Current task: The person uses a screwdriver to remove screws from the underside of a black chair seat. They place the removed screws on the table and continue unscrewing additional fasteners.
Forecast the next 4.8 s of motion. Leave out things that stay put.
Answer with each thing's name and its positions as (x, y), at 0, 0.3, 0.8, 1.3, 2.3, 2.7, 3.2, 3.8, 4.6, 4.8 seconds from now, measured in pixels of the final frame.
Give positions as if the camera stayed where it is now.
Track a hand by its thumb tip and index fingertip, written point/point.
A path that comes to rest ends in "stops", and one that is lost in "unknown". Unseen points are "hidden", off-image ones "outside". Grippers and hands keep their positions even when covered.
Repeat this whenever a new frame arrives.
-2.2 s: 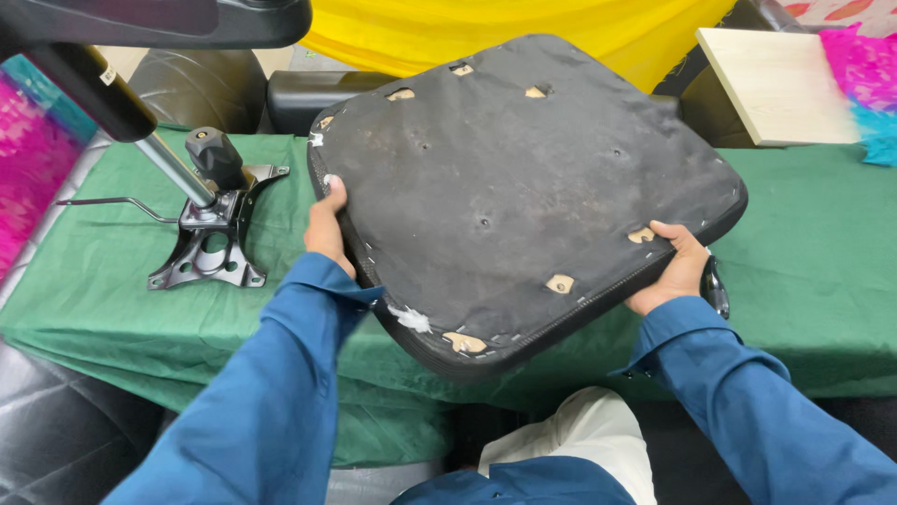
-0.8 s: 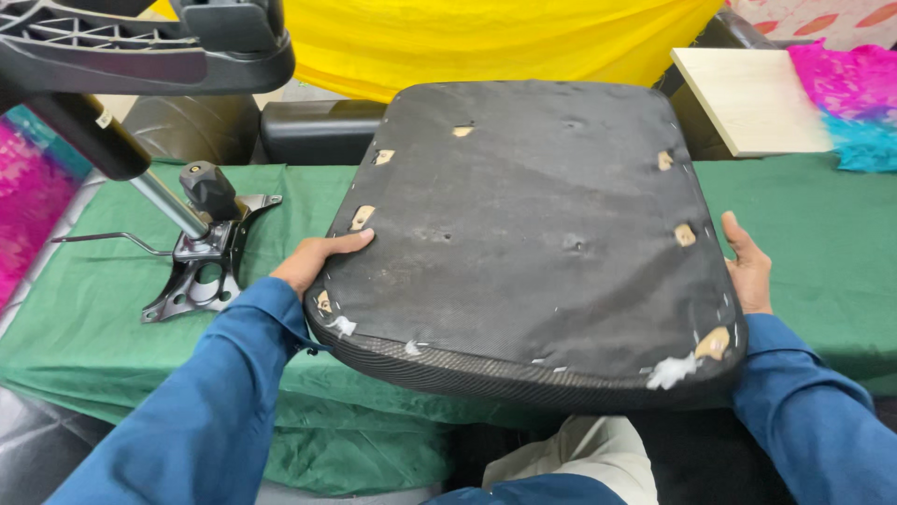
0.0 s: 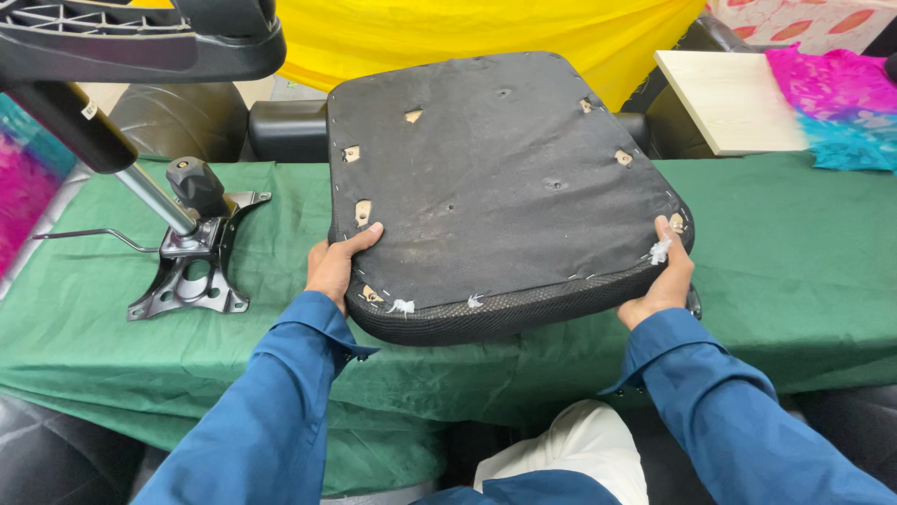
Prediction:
black chair seat cushion: (502, 194) (502, 182) (504, 183) (502, 230) (477, 253) (458, 257) (449, 251) (437, 256) (444, 254) (445, 255)
left hand: (375, 229)/(369, 236) (381, 226)/(379, 228) (393, 220)/(392, 228) (303, 151)/(335, 164) (291, 214)/(253, 252) (281, 244)/(246, 293) (278, 255)/(247, 311) (271, 256)/(239, 311) (281, 264)/(261, 297) (284, 270)/(262, 300)
right hand: (669, 219)/(644, 214) (697, 214)/(655, 209) (617, 229)/(606, 223) (688, 240)/(660, 232) (656, 179)/(632, 191) (601, 202)/(592, 204) (608, 185)/(574, 192) (621, 187)/(584, 213) (584, 237)/(596, 224) (582, 242)/(596, 223)

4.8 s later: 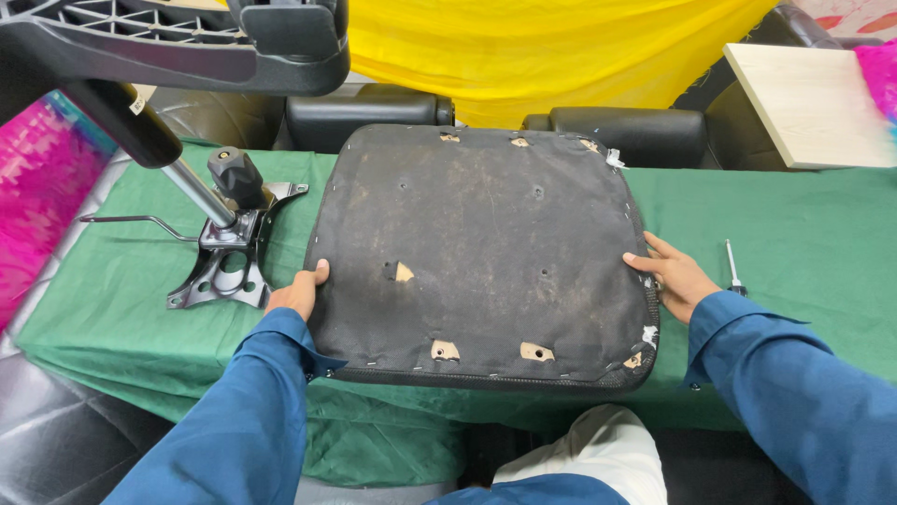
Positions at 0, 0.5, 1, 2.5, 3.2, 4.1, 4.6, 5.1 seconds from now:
black-handled screwdriver: (736, 283) (736, 283) (736, 283) (736, 283) (736, 283) (736, 283) (741, 303) (822, 293)
small metal screw: hidden hidden (689, 294) (687, 283) (641, 342) stops
right hand: (629, 258)/(644, 237) (620, 263)/(644, 242) (604, 286)/(633, 251) (690, 292)/(698, 286) (658, 340)/(647, 336) (686, 289)/(705, 286) (726, 312)/(750, 326) (831, 226)/(866, 214)

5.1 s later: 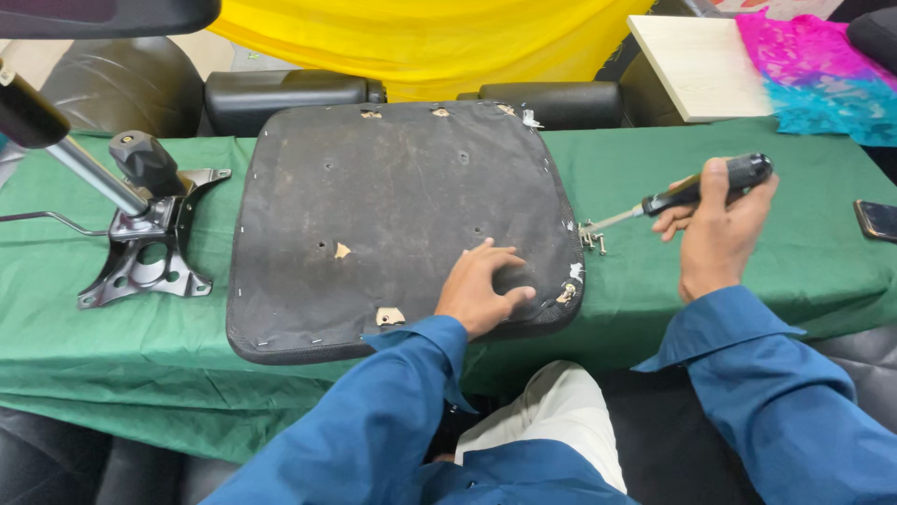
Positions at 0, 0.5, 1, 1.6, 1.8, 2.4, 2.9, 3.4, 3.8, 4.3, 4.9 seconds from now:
black-handled screwdriver: (673, 198) (649, 220) (637, 230) (624, 239) (626, 239) (626, 236) (622, 240) (622, 243) (617, 235) (616, 231) (615, 239)
left hand: (525, 294)/(515, 265) (567, 301)/(565, 286) (569, 298)/(567, 288) (570, 299)/(568, 288) (570, 298)/(569, 289) (563, 325)/(568, 286) (547, 343)/(563, 291) (543, 342)/(564, 295) (535, 350)/(571, 296) (530, 349)/(571, 295) (525, 351)/(570, 297)
right hand: (702, 169)/(728, 158) (651, 195)/(702, 153) (633, 207)/(678, 165) (621, 221)/(649, 178) (633, 224)/(660, 176) (624, 225)/(647, 178) (621, 220)/(639, 182) (619, 222)/(640, 190) (631, 214)/(642, 175) (637, 206)/(649, 167) (626, 210)/(644, 177)

